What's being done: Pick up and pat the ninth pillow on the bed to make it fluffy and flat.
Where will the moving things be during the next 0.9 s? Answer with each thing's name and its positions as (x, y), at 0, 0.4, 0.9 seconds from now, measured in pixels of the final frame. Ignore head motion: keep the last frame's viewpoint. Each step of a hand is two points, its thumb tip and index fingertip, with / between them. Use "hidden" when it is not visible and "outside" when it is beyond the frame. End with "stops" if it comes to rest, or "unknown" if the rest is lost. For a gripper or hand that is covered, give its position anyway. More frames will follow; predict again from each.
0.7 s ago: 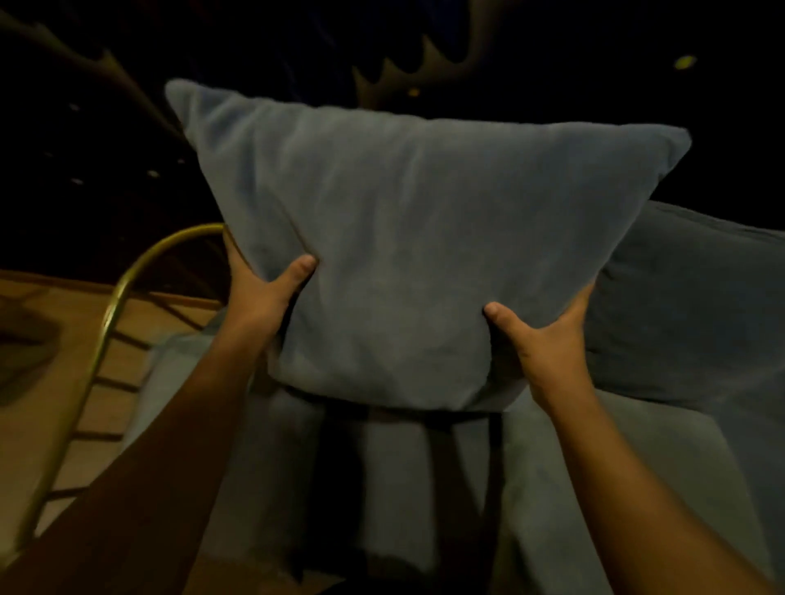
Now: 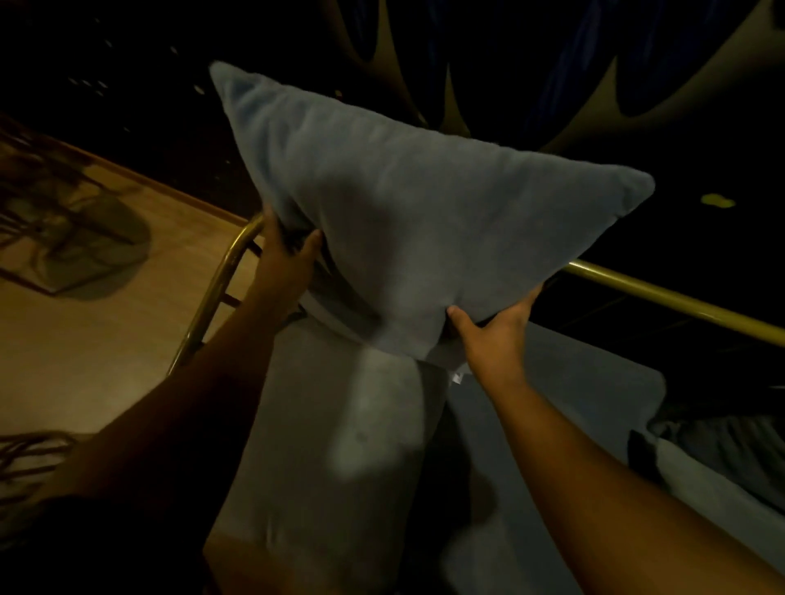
light blue square pillow: (411, 221) (409, 222) (400, 242)
left hand: (322, 231)/(281, 193) (402, 215)/(345, 130) (399, 259)/(372, 179)
right hand: (447, 304)/(529, 267) (452, 230)/(536, 142) (432, 259)/(449, 185)

